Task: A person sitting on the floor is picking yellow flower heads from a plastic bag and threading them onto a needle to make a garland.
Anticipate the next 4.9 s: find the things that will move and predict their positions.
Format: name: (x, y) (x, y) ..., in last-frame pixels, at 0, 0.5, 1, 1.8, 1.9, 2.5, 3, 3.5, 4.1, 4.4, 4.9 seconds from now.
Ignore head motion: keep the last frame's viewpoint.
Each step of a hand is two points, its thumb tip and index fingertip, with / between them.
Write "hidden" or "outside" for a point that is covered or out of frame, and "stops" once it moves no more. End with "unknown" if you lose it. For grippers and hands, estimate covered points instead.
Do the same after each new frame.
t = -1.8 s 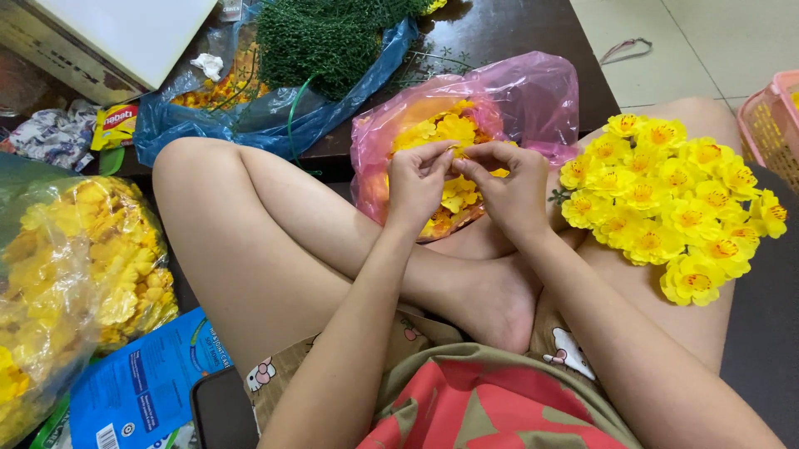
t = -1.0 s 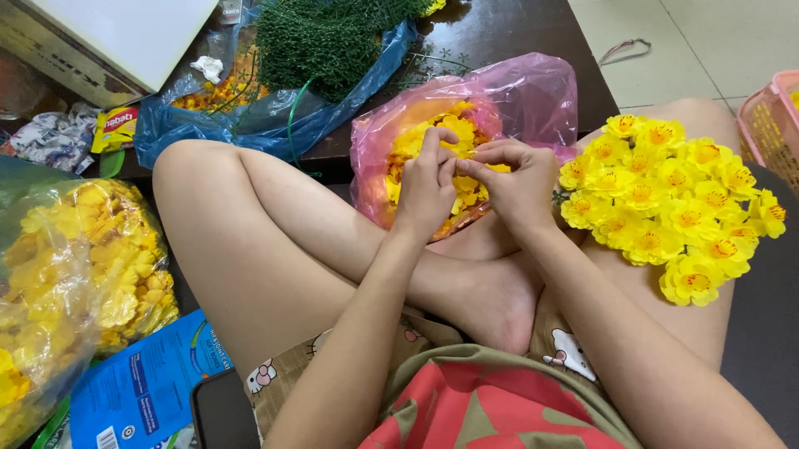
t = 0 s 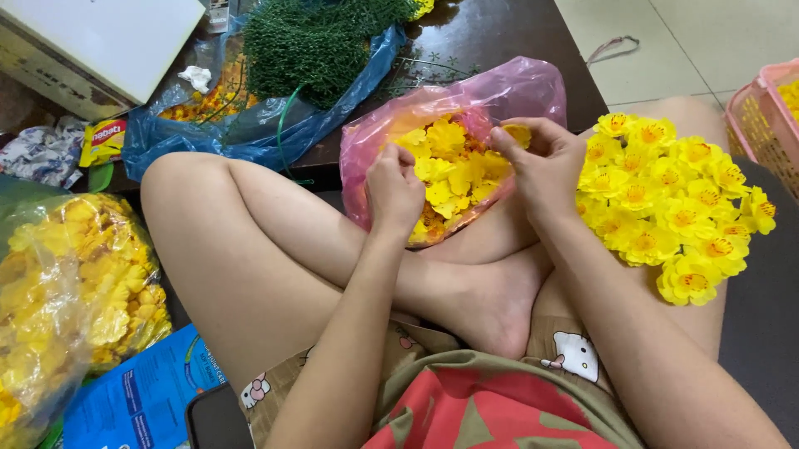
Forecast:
yellow flower head: (513, 137) (510, 138) (497, 133) (492, 143) (492, 142) (475, 146) (505, 142) (505, 145) (452, 159) stops
left hand: (409, 170)/(411, 163) (443, 164)/(446, 168) (436, 154)/(441, 153) (445, 157)/(443, 154) (450, 158)/(444, 155) (455, 166)/(451, 163) (443, 179)/(438, 180) (470, 163)/(469, 165) (438, 156)/(439, 155) (440, 149)/(443, 152) (440, 151)/(445, 152)
right hand: (494, 132)/(509, 121) (489, 132)/(500, 128) (470, 144)/(497, 120) (465, 153)/(488, 132) (466, 153)/(488, 132) (447, 180)/(469, 134) (477, 151)/(504, 128) (482, 150)/(499, 133) (447, 169)/(453, 151) (450, 171)/(458, 161) (456, 163)/(463, 156)

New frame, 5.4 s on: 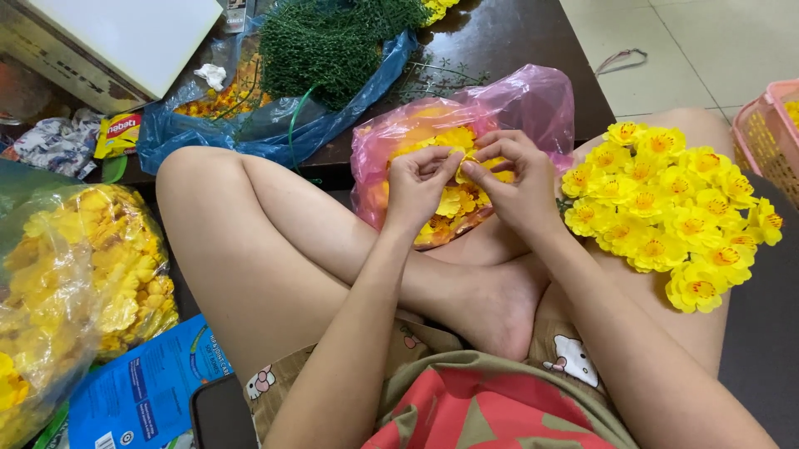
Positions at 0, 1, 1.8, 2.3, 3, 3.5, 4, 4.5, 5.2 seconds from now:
cluster of yellow artificial flowers: (670, 208) (670, 208) (670, 208) (681, 199) (552, 222) (540, 214) (540, 219) stops
yellow flower head: (467, 162) (472, 157) (478, 174) (537, 164) (469, 145) (466, 153) (461, 161) (452, 170) (452, 172)
left hand: (456, 156)/(456, 154) (452, 156)/(441, 140) (456, 177)/(463, 158) (569, 189)/(562, 192) (461, 164)/(452, 153) (459, 159)/(456, 148) (449, 173)/(448, 154) (440, 182)/(440, 166) (440, 184)/(445, 168)
right hand: (462, 165)/(472, 161) (473, 159)/(494, 135) (465, 188)/(484, 153) (532, 167)/(534, 150) (472, 155)/(472, 137) (472, 151)/(474, 149) (464, 157)/(471, 153) (456, 170)/(463, 164) (457, 172)/(465, 167)

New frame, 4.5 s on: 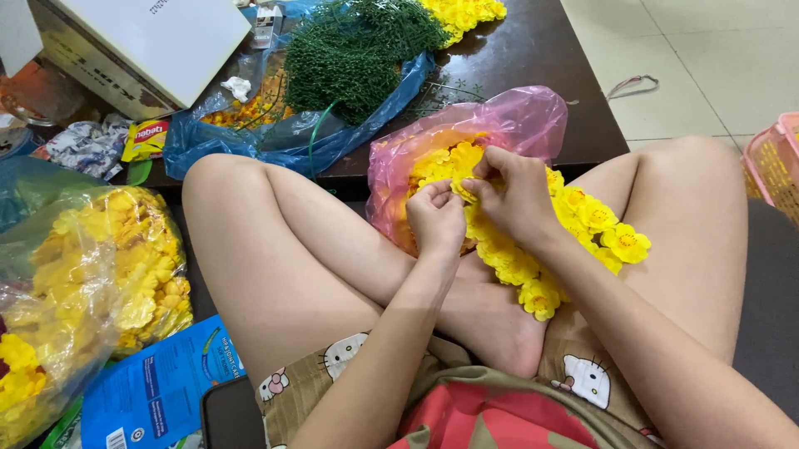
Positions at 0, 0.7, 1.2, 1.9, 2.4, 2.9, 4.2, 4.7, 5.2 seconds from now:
cluster of yellow artificial flowers: (549, 237) (550, 236) (540, 230) (460, 199) (468, 218) (471, 228) (437, 49) (464, 31) (464, 31)
yellow flower head: (466, 186) (466, 188) (483, 145) hidden hidden hidden hidden hidden hidden
left hand: (453, 196)/(454, 182) (454, 198)/(458, 183) (483, 172)/(474, 164) (406, 152)/(416, 136) (416, 160)/(417, 142) (423, 169)/(428, 151) (315, 160)/(367, 143) (392, 182)/(401, 169) (398, 165)/(403, 124)
right hand: (471, 185)/(478, 180) (472, 188)/(480, 183) (484, 143)/(502, 142) (516, 151)/(480, 172) (488, 192)/(484, 178) (484, 203)/(484, 188) (479, 14)/(465, 9) (509, 80)/(502, 69) (498, 179)/(512, 153)

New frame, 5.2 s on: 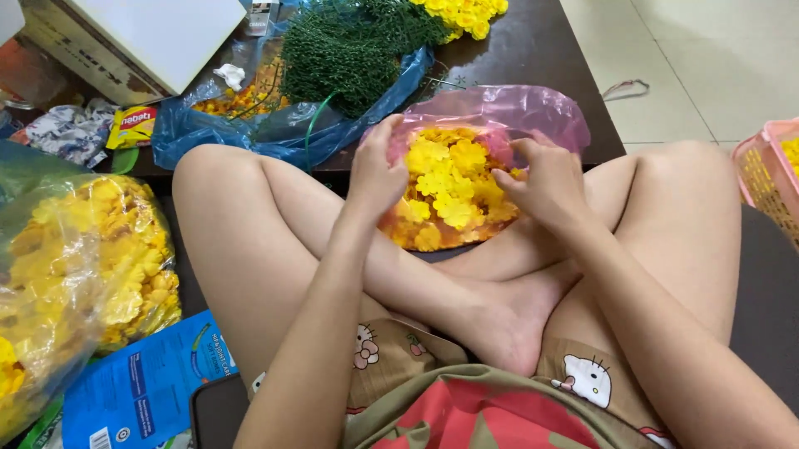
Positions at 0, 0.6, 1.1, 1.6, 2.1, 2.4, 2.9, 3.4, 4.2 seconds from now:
left hand: (396, 159)/(402, 118) (402, 198)/(411, 184) (406, 221)/(422, 209) (437, 215)/(442, 205) (412, 179)/(418, 175) (451, 189)/(448, 166) (436, 159)/(431, 147) (436, 161)/(433, 163) (455, 184)/(431, 186)
right hand: (496, 174)/(509, 149) (481, 190)/(478, 179) (481, 220)/(465, 209) (450, 242)/(460, 240) (474, 226)/(476, 225) (476, 204)/(475, 202) (479, 195)/(473, 178) (481, 180)/(481, 173) (468, 190)/(473, 200)

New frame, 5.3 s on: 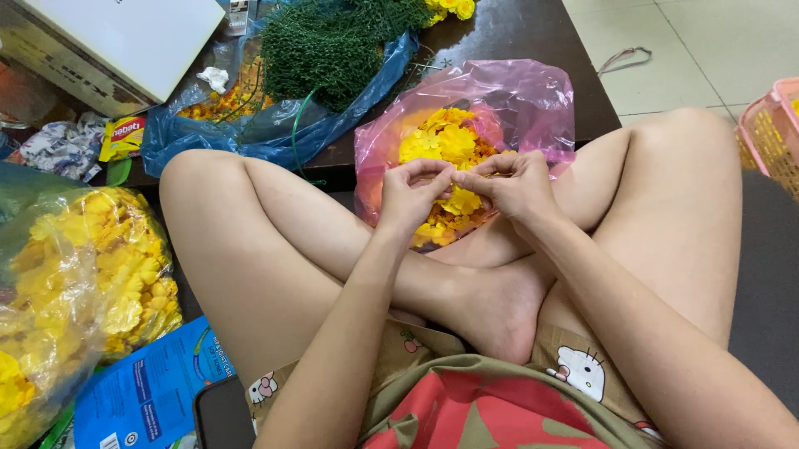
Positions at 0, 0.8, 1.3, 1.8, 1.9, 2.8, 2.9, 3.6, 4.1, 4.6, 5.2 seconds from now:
left hand: (453, 170)/(447, 168) (446, 168)/(449, 170) (447, 167)/(450, 172) (455, 165)/(453, 173) (452, 165)/(453, 173) (459, 178)/(454, 165) (458, 180)/(454, 165) (458, 178)/(453, 165) (461, 183)/(454, 165) (456, 171)/(456, 163) (440, 149)/(444, 150)
right hand: (459, 181)/(467, 178) (459, 180)/(459, 178) (458, 176)/(461, 179) (459, 177)/(462, 179) (459, 177)/(463, 181) (463, 168)/(465, 168) (460, 171)/(464, 170) (459, 166)/(464, 172) (460, 172)/(464, 172) (464, 174)/(466, 169) (473, 171)/(473, 167)

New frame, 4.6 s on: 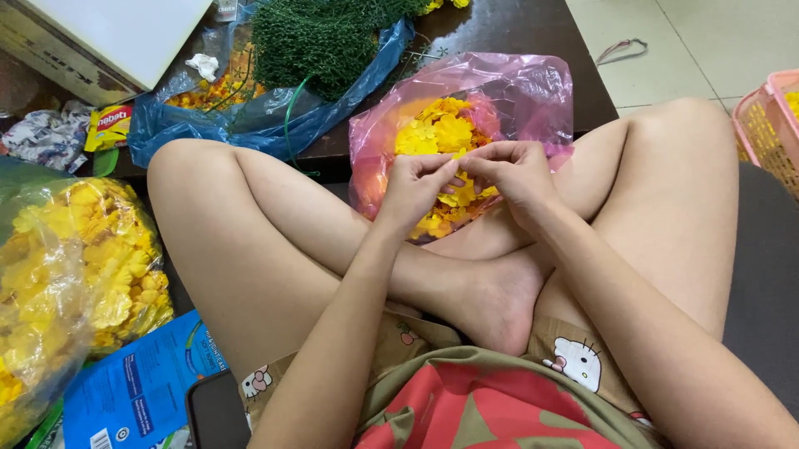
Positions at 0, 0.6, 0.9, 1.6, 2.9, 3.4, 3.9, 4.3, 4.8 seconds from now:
yellow flower head: (457, 162) (472, 159) (475, 155) (443, 163) (453, 163) (457, 163) (479, 149) (481, 154) (476, 155)
left hand: (456, 163)/(456, 155) (439, 140)/(443, 141) (460, 150)/(471, 116) (437, 159)/(429, 157) (443, 161)/(446, 157) (442, 169)/(445, 147) (360, 75)/(360, 67) (407, 122)/(409, 113) (411, 106)/(418, 105)
right hand: (464, 166)/(465, 161) (473, 163)/(472, 158) (482, 155)/(480, 152) (459, 165)/(462, 153) (456, 172)/(458, 164) (444, 176)/(454, 151) (472, 156)/(482, 140) (477, 159)/(483, 147) (474, 161)/(479, 151)

